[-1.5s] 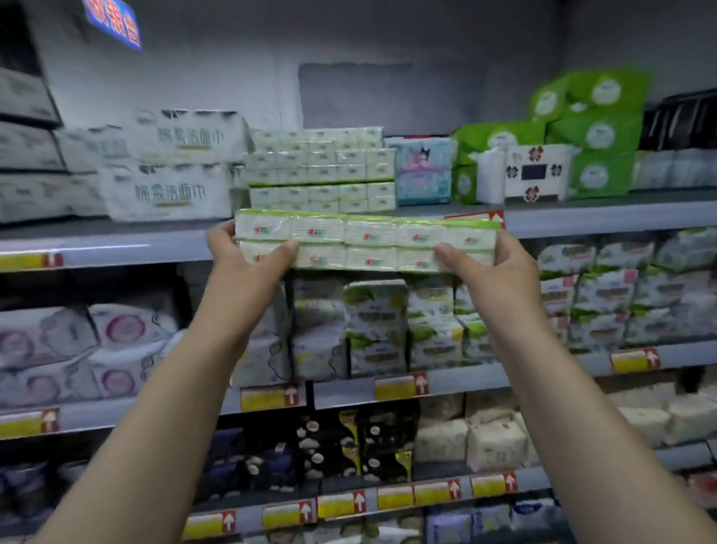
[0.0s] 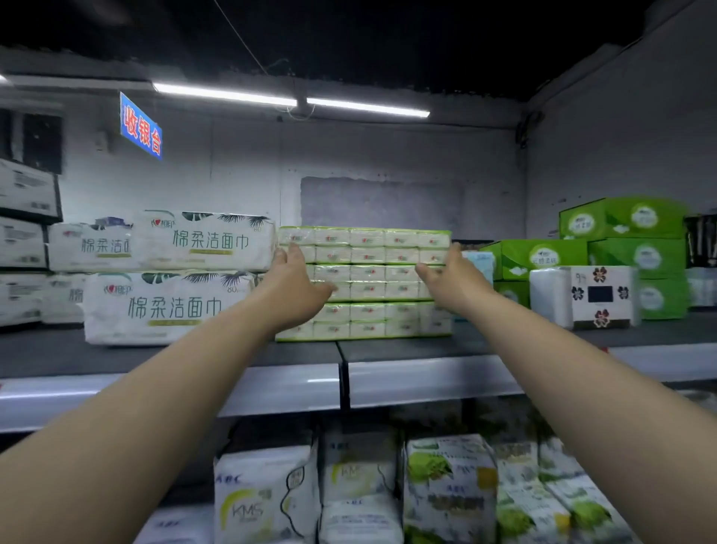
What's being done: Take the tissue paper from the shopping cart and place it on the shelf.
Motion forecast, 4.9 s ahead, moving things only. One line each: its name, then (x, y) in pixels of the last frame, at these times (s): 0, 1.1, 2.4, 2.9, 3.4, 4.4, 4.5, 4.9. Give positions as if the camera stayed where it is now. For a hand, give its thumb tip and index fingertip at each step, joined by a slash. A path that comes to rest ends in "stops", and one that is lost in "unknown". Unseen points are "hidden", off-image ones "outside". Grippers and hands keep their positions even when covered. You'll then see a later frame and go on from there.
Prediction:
left hand: (332, 282)/(291, 240) outside unknown
right hand: (416, 262)/(457, 242) outside unknown

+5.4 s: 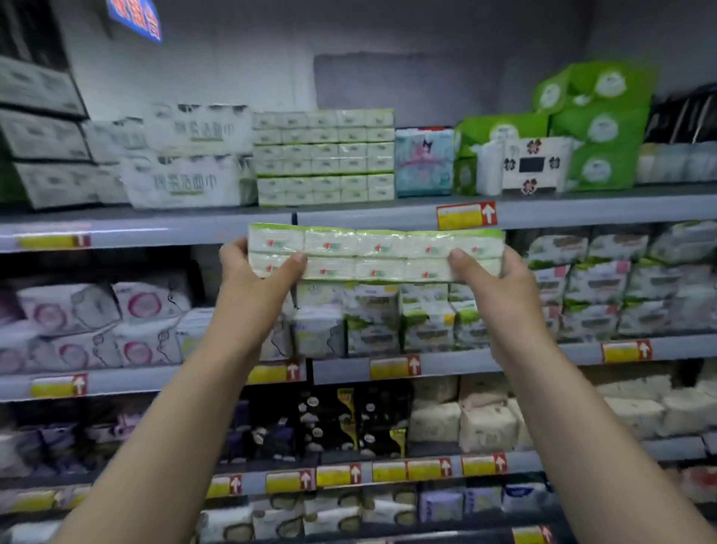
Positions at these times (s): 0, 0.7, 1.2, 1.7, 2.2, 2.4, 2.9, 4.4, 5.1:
long green-and-white tissue multipack: (375, 254) (302, 180) (296, 182) stops
left hand: (297, 250)/(263, 238) (262, 190)/(249, 185) (272, 201)/(236, 158) (404, 317)/(389, 254) (594, 464)/(582, 399) (655, 514)/(651, 455) outside outside outside
right hand: (453, 241)/(466, 235) (359, 183)/(382, 161) (359, 180)/(395, 166) (434, 304)/(466, 255) (641, 493)/(688, 449) outside outside outside outside

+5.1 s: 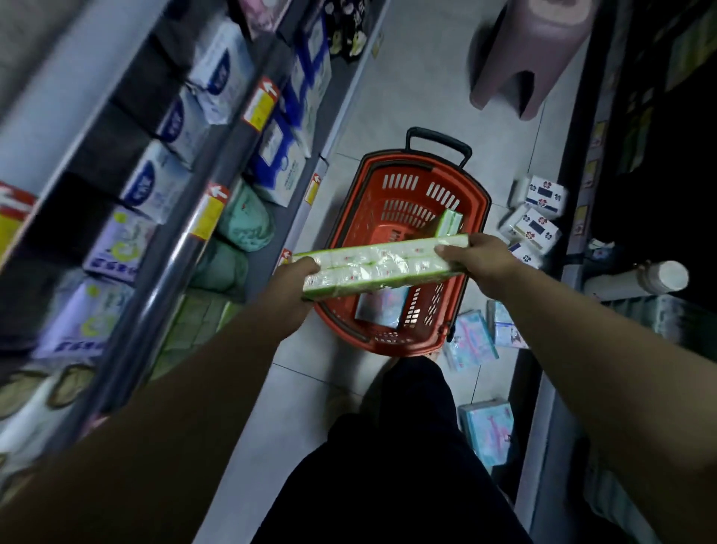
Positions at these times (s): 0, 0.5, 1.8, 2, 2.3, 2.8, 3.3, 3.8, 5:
long green-and-white tissue multipack: (383, 266) (368, 237) hidden hidden hidden hidden hidden hidden hidden
left hand: (318, 268)/(328, 263) (244, 246)/(202, 211) unknown
right hand: (436, 254)/(446, 249) (496, 218)/(506, 197) unknown

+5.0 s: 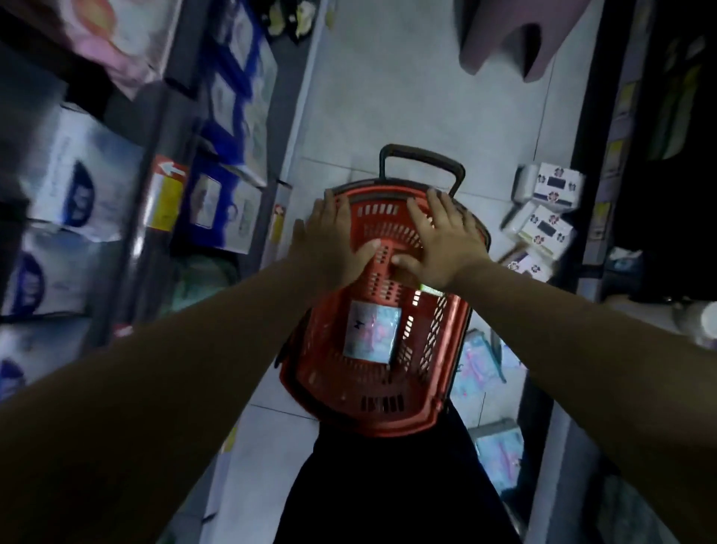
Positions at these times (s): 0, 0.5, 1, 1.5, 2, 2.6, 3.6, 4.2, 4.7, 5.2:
long green-and-white tissue multipack: (429, 289) (429, 289) (392, 267) (397, 297) (375, 353) hidden hidden hidden hidden hidden
left hand: (375, 239)/(339, 189) (391, 283)/(363, 258) (365, 278)/(341, 270) (347, 290)/(345, 293) (318, 360)/(319, 361) unknown
right hand: (391, 253)/(412, 193) (423, 283)/(416, 242) (399, 266)/(420, 253) (447, 295)/(442, 285) (434, 328)/(438, 317) unknown

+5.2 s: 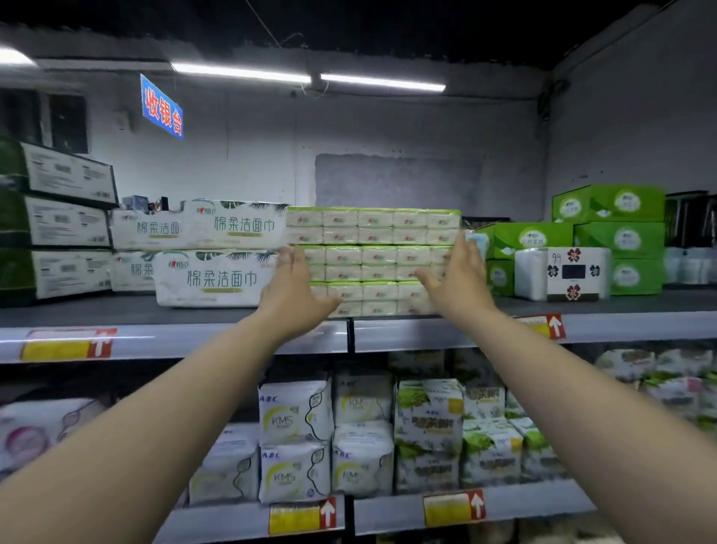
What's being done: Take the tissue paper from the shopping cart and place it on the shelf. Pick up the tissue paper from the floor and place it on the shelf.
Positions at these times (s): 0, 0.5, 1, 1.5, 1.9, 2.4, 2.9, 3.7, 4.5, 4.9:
left hand: (340, 295)/(293, 242) (524, 482)/(480, 388) outside outside unknown
right hand: (416, 267)/(461, 233) (570, 493)/(581, 407) outside unknown

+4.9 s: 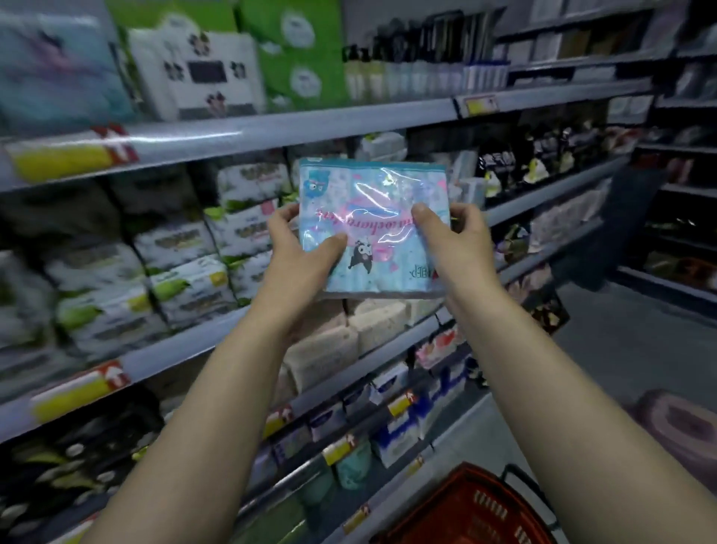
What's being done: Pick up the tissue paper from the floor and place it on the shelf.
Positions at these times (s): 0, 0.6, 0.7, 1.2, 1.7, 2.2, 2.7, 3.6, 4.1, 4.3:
blue-and-pink cartoon tissue pack: (374, 228) (161, 105) (128, 85) (27, 37) (1, 39) (15, 42) (9, 41) outside outside outside
left hand: (339, 230)/(303, 207) (107, 111)/(35, 75) (71, 87)/outside (1, 61)/outside outside (45, 115)/(35, 103) (52, 119)/(33, 110) (53, 76)/(13, 42) (257, 153)/(229, 96) (389, 234)/(369, 177)
right hand: (417, 203)/(434, 207) (204, 72)/(233, 72) (171, 57)/(202, 53) (79, 67)/(110, 30) (85, 88)/(109, 74) (66, 84)/(101, 72) (43, 100)/(67, 91) (43, 56)/(45, 17) (272, 161)/(289, 89) (409, 237)/(432, 166)

